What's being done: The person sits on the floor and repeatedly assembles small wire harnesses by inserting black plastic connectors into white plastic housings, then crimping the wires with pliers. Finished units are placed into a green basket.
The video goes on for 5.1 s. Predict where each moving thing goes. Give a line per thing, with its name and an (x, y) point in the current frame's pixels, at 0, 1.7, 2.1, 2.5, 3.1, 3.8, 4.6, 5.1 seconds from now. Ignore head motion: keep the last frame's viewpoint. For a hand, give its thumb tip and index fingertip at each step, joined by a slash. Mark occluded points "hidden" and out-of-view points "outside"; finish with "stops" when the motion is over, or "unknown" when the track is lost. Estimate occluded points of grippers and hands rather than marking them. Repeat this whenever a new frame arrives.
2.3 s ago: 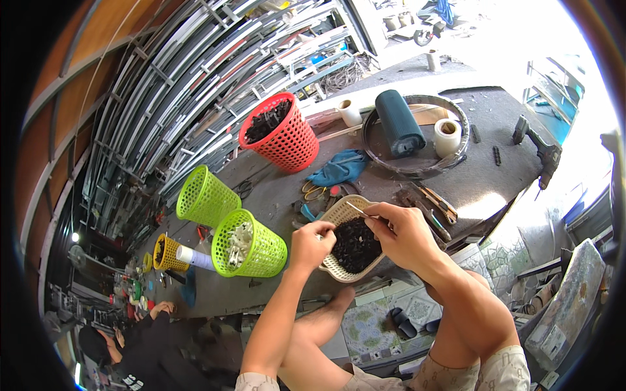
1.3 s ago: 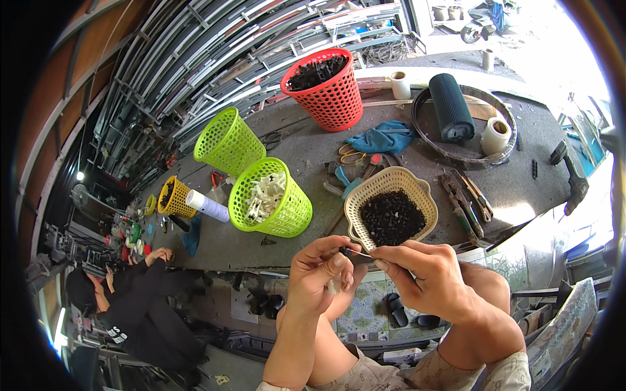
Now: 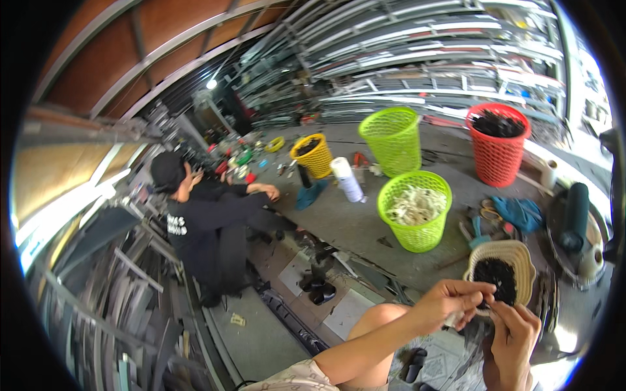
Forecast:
green-handled pliers: (543, 309) (543, 309) (543, 309) (543, 298) (547, 325) (435, 349) (437, 345) (432, 342)
thin bent metal wire: hidden hidden (466, 282) (460, 274) (447, 278) (471, 304) (477, 297) (478, 295)
white plastic housing: (454, 319) (451, 345) (419, 323) (413, 317) (420, 317) (423, 331) stops
small black connector: hidden hidden hidden (424, 286) (409, 292) (423, 315) hidden hidden
left hand: (477, 299)/(490, 289) (446, 324)/(493, 320) (378, 297)/(443, 288) (366, 286)/(427, 274) (385, 286)/(444, 274) (402, 310)/(458, 299) (407, 315)/(449, 303) (402, 312)/(441, 298)
right hand: (495, 316)/(495, 306) (464, 328)/(468, 316) (560, 289)/(566, 279) (525, 322)/(554, 305) (517, 350)/(512, 356) (409, 380)/(424, 383) (412, 376)/(430, 375) (409, 373)/(425, 376)

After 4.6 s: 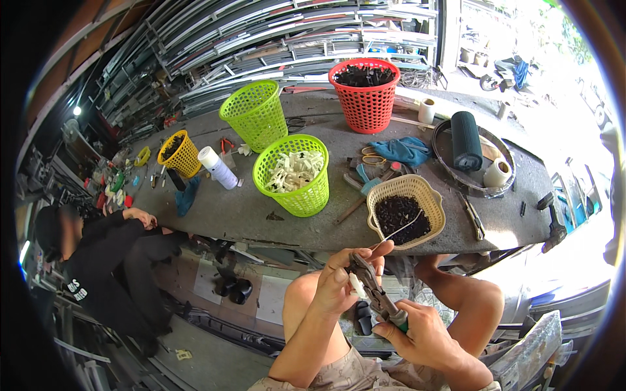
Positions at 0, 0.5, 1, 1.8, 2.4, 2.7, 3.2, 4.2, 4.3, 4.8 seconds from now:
green-handled pliers: (378, 293) (370, 293) (350, 273) (338, 262) (349, 262) (343, 252) (414, 241) (466, 225) stops
thin bent metal wire: (396, 233) (395, 231) (361, 230) (347, 233) (344, 220) (339, 222) stops
white plastic housing: (358, 285) (353, 285) (333, 273) hidden hidden hidden (320, 265) (376, 310) (376, 310) (362, 299)
left hand: (331, 278)/(367, 250) (324, 277)/(357, 249) (323, 247)/(336, 236) (321, 229)/(329, 246) (319, 224)/(326, 244) (315, 221)/(325, 237) (315, 241)/(325, 241) (375, 278)/(388, 269) (374, 277)/(386, 269) (355, 283)/(352, 255)
right hand: (373, 331)/(389, 322) (368, 330)/(386, 325) (342, 304)/(357, 292) (336, 285)/(343, 285) (336, 280)/(346, 283) (341, 272)/(349, 277) (411, 262)/(424, 268) (388, 294)/(390, 277) (389, 294)/(391, 278) (381, 303)/(386, 288)

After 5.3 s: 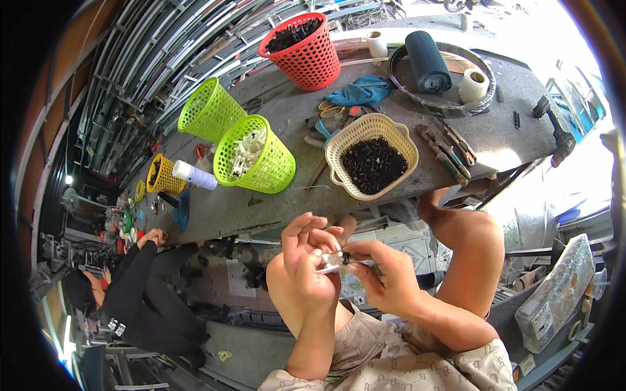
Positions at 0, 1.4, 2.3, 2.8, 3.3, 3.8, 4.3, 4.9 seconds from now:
white plastic housing: (331, 262) (345, 259) (352, 260) (356, 261) (355, 268) (356, 248) (350, 240) (229, 169)
small black connector: (346, 258) (350, 259) (351, 259) (354, 263) (358, 267) (360, 257) (356, 244) hidden
left hand: (319, 258)/(310, 215) (328, 236)/(353, 220) (341, 238)/(362, 224) (358, 250)/(356, 217) (353, 248)/(356, 214) (341, 244)/(352, 218) (359, 247)/(347, 224) (232, 167)/(228, 165)
right hand: (348, 265)/(348, 248) (354, 267)/(351, 249) (357, 265)/(357, 248) (356, 276)/(351, 253) (359, 270)/(349, 252) (361, 258)/(354, 242) (367, 263)/(355, 230) (372, 253)/(367, 241)

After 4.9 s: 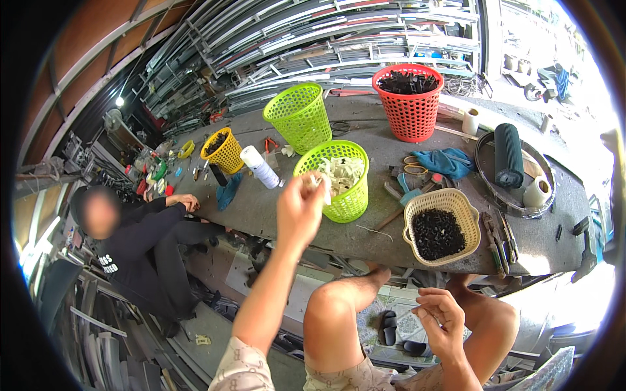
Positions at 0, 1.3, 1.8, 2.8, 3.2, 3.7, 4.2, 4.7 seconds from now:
thin bent metal wire: (375, 231) (365, 228) (396, 230) (477, 231) (425, 264) (417, 271) (419, 272) hidden
white plastic housing: hidden (330, 268) (331, 277) (374, 282) (393, 284) (389, 289) (391, 293) (399, 302)
small black connector: hidden hidden hidden hidden (416, 258) (410, 268) (416, 269) (406, 283)
left hand: (326, 187)/(321, 181) (310, 253)/(327, 251) (335, 247)/(341, 246) (431, 214)/(430, 213) (406, 252)/(416, 251) (402, 263)/(411, 260) (404, 268)/(416, 261) (388, 278)/(431, 268)
right hand: (419, 312)/(420, 301) (376, 240)/(378, 234) (358, 228)/(360, 226) (487, 240)/(487, 235) (440, 272)/(441, 266) (430, 279)/(431, 270) (437, 280)/(433, 269) (425, 291)/(426, 277)

